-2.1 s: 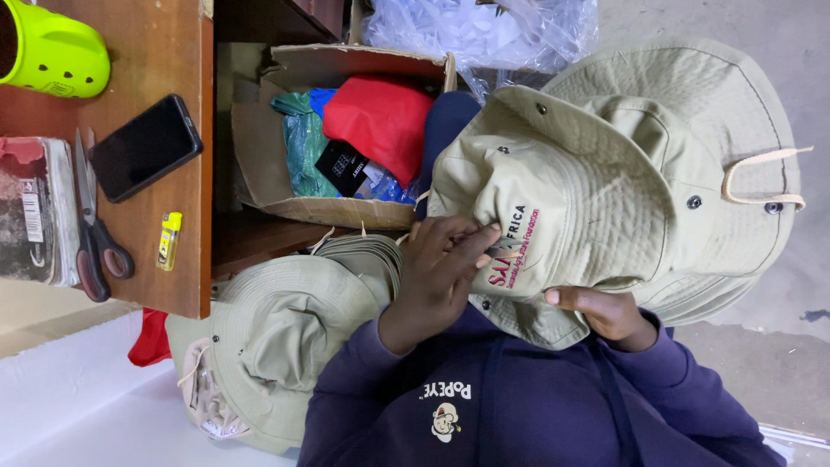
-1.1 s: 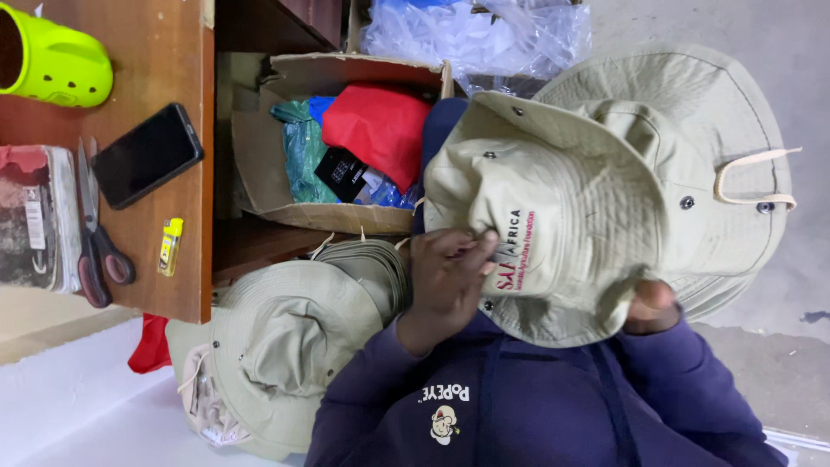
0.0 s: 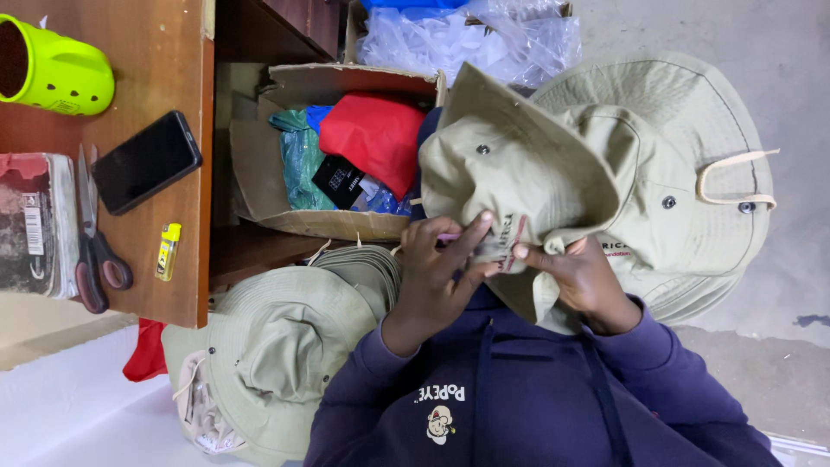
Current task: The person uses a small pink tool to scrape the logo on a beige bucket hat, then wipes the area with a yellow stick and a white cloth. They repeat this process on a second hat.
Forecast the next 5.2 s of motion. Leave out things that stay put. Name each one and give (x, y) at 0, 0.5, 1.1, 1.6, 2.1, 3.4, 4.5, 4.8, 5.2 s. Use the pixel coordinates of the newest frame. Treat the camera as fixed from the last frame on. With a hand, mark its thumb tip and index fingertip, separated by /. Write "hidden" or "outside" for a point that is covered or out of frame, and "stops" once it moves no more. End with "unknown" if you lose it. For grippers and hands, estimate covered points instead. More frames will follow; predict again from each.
left hand: (491, 263)/(491, 221) (488, 241)/(490, 214) (489, 239)/(490, 211) (483, 239)/(487, 215) (476, 237)/(483, 218) (486, 239)/(486, 214) (479, 235)/(484, 211) stops
right hand: (509, 256)/(510, 221) (505, 254)/(514, 216) (508, 254)/(519, 216) (509, 256)/(522, 213) (506, 260)/(516, 217) (509, 270)/(511, 237) stops

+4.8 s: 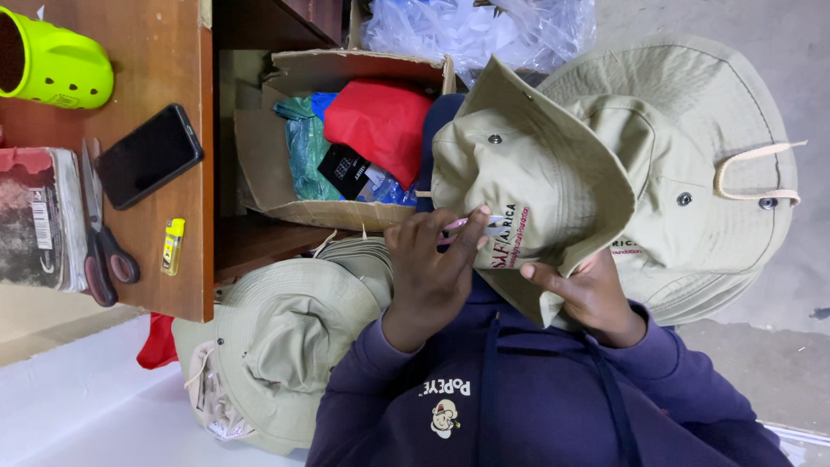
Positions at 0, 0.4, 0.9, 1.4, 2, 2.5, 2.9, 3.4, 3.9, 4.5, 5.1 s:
left hand: (481, 235)/(488, 209) (483, 236)/(487, 207) (481, 235)/(491, 208) (494, 239)/(496, 209) (490, 236)/(489, 211) (489, 236)/(491, 210) (488, 239)/(492, 211) (493, 240)/(495, 210) (493, 242)/(497, 212) (493, 243)/(495, 215) (499, 248)/(501, 216)

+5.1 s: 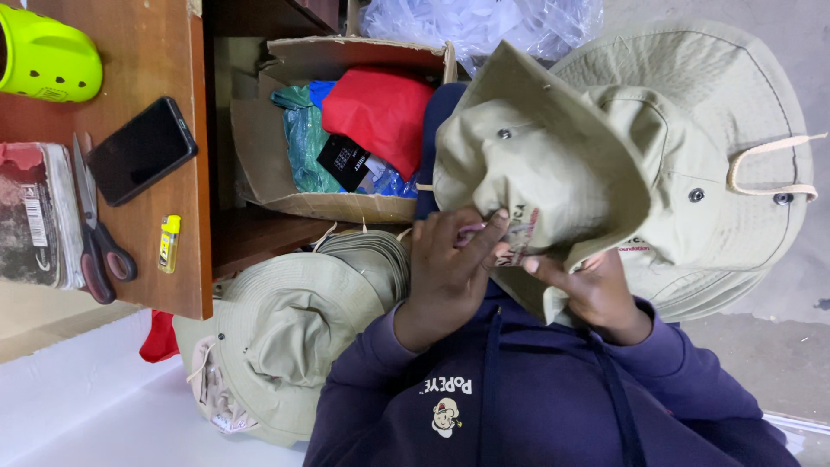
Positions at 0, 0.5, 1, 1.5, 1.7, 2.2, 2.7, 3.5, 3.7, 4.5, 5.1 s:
pink thread snips: (472, 230) (468, 229) (467, 228) (471, 226) (467, 221) (465, 220) (468, 219) (471, 216) (466, 211) (469, 223) (472, 224)
left hand: (504, 247)/(506, 214) (495, 244)/(502, 216) (497, 242)/(501, 215) (496, 238)/(506, 215) stops

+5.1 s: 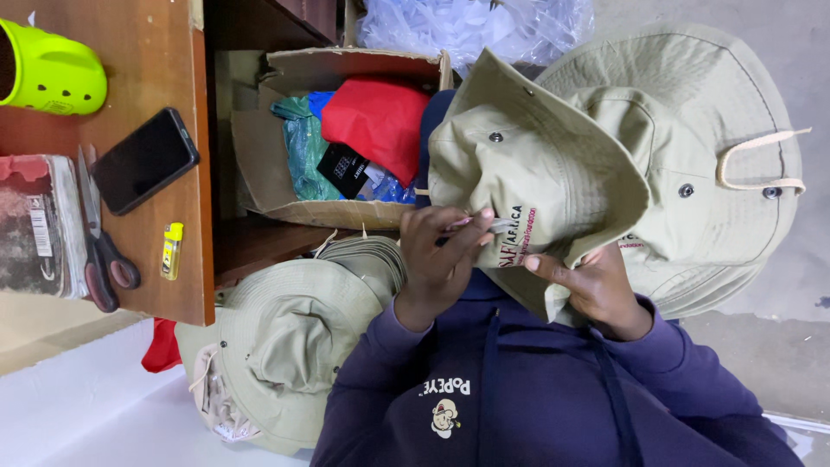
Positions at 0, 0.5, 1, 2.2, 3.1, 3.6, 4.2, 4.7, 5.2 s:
beige bucket hat: (538, 183) (542, 182) (545, 182) (539, 185) (523, 185) (537, 180) (535, 185) (556, 155) (563, 164)
pink thread snips: (467, 224) (473, 232) (478, 235) (475, 233) (389, 202) hidden hidden (118, 277) (155, 290)
left hand: (489, 234)/(492, 214) (504, 245)/(504, 216) (508, 249)/(509, 219) (497, 241)/(507, 223) (399, 223)/(387, 172) (347, 279)/(388, 249) (396, 249)/(375, 209) (132, 288)/(107, 277) (212, 235)/(169, 223)
right hand: (524, 264)/(525, 231) (519, 266)/(520, 228) (527, 259)/(530, 223) (526, 261)/(528, 229) (530, 252)/(527, 226) (566, 233)/(560, 203) (556, 236)/(549, 196) (579, 254)/(568, 245) (547, 240)/(551, 224)

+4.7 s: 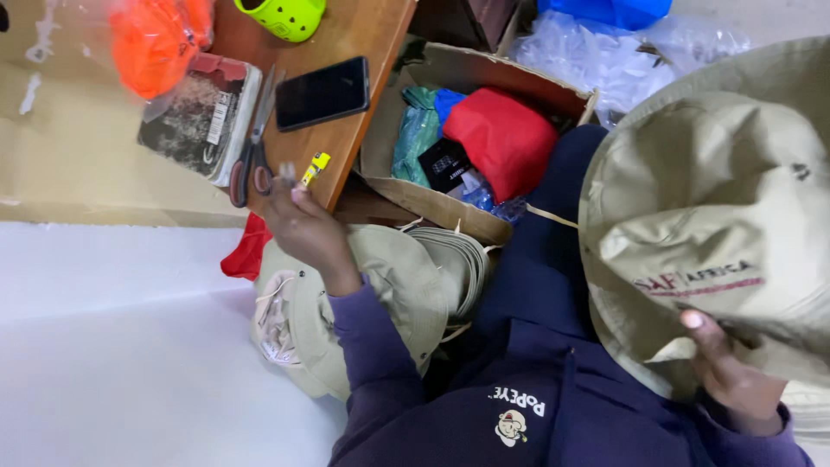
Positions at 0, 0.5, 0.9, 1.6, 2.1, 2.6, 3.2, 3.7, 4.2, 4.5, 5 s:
beige bucket hat: (713, 227) (723, 238) (700, 238) (686, 227) (684, 224) (696, 224) (704, 223) (704, 221) (707, 224) (711, 226) (716, 225)
pink thread snips: (285, 176) (296, 200) (291, 192) stops
yellow lighter: (313, 171) (313, 171) (564, 260) (627, 258) (622, 255) (607, 250) (612, 249) (610, 247) (605, 247) stops
left hand: (292, 190)/(279, 173) (354, 174)/(329, 150) (528, 266)/(553, 254) (625, 243)/(625, 279) (622, 237)/(621, 277) (609, 229)/(609, 275) (610, 230)/(612, 272) (611, 226)/(609, 268) (606, 226)/(604, 269) (605, 229)/(602, 270) (601, 231)/(595, 271)
right hand: (694, 334)/(688, 319) (670, 305)/(682, 291) (645, 296)/(662, 296) (629, 283)/(631, 294) (633, 276)/(640, 279) (665, 299)/(675, 295) (664, 305)/(678, 296) (631, 284)/(652, 268) (636, 291)/(659, 272) (622, 284)/(677, 269) (627, 283)/(673, 274)

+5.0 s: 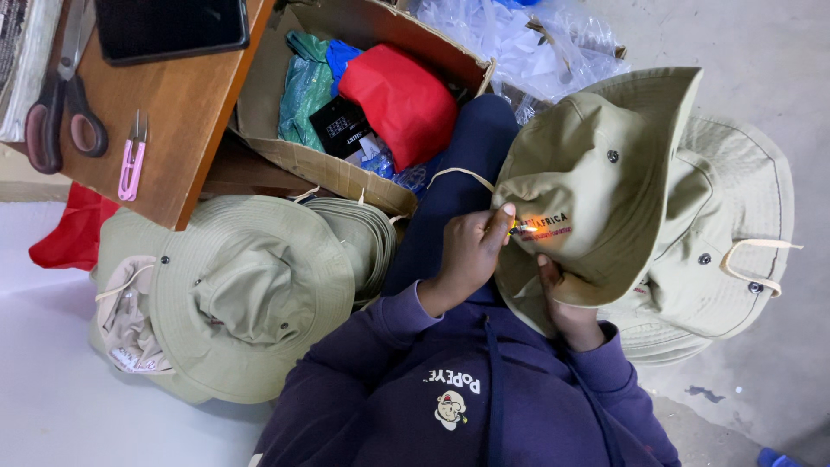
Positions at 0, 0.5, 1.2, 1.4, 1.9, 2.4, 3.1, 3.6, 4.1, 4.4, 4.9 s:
beige bucket hat: (593, 195) (595, 196) (591, 194) (587, 194) (582, 192) (517, 204) (486, 201) (437, 202) (450, 204) (425, 162) (473, 154)
yellow lighter: (514, 226) (508, 224) (518, 238) (517, 237) (517, 238) (479, 145) (186, 94) stops
white backing cloth: hidden hidden hidden hidden hidden hidden (519, 230) (472, 223) (478, 219) (505, 196) (412, 126)
left hand: (511, 205)/(504, 243) (504, 209)/(492, 244) (513, 219)/(503, 253) (513, 218)/(504, 251) (513, 218)/(505, 252) (511, 182)/(531, 192) (190, 103)/(162, 88) (450, 217)/(455, 218) (460, 215)/(459, 212) (462, 202)/(462, 202) (399, 147)/(402, 149)
right hand: (523, 250)/(559, 239) (533, 246)/(552, 243) (528, 249)/(557, 241) (522, 248)/(550, 241) (517, 247)/(545, 241) (499, 262)/(515, 252) (500, 310)/(492, 304) (486, 271)/(469, 259) (509, 280)/(489, 265) (529, 279)/(502, 253) (471, 311)/(460, 305)

